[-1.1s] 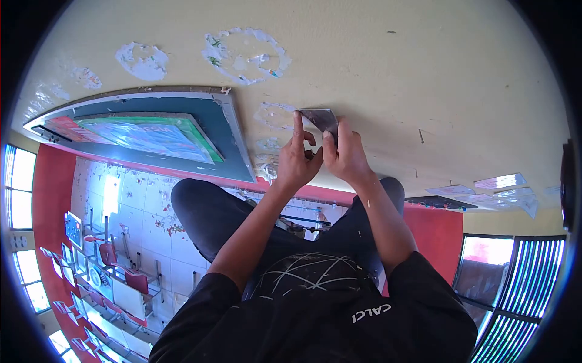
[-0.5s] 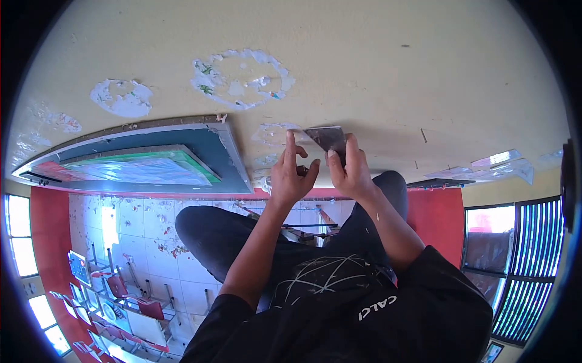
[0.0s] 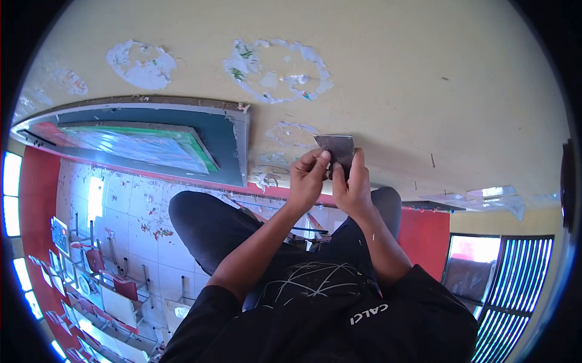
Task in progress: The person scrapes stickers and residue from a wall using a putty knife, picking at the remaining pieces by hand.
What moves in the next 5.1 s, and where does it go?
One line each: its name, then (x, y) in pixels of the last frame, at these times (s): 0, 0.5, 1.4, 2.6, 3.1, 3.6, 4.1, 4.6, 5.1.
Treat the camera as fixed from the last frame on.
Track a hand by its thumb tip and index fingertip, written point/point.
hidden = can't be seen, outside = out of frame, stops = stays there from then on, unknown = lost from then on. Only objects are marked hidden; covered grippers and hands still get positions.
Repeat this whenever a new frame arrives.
metal putty knife: (339, 152) (334, 145) (329, 153) (346, 147) (331, 139) (338, 141) (342, 144) (341, 142) (330, 139)
left hand: (324, 153)/(332, 154) (319, 142)/(327, 150) (312, 148)/(315, 153) (331, 145)/(342, 155) (317, 139)/(328, 152) (325, 143)/(336, 154) (327, 144)/(338, 157) (327, 142)/(337, 156) (316, 140)/(327, 153)
right hand: (338, 164)/(344, 155) (331, 156)/(341, 136) (321, 163)/(330, 139) (347, 156)/(352, 150) (333, 150)/(338, 142) (339, 153)/(346, 143) (342, 155)/(349, 143) (343, 156)/(349, 145) (333, 151)/(339, 140)

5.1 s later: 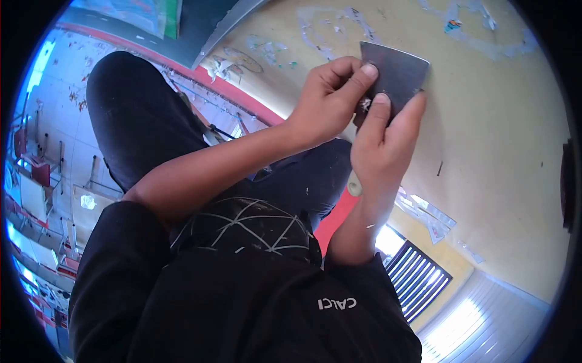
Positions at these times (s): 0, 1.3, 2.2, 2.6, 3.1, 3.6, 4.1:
metal putty knife: (390, 81) (401, 99) (407, 105) (403, 96) (407, 110) (403, 99) (366, 99)
left hand: (375, 68)/(372, 92) (385, 83)/(379, 107) (390, 83)/(384, 104) (387, 80)/(384, 101) (388, 104)/(380, 98) (379, 103)/(379, 53) (350, 102)/(337, 50)
right hand: (385, 97)/(394, 89) (393, 114)/(403, 107) (396, 110)/(406, 103) (395, 107)/(405, 101) (400, 121)/(406, 111) (392, 110)/(401, 96) (361, 111)/(368, 101)

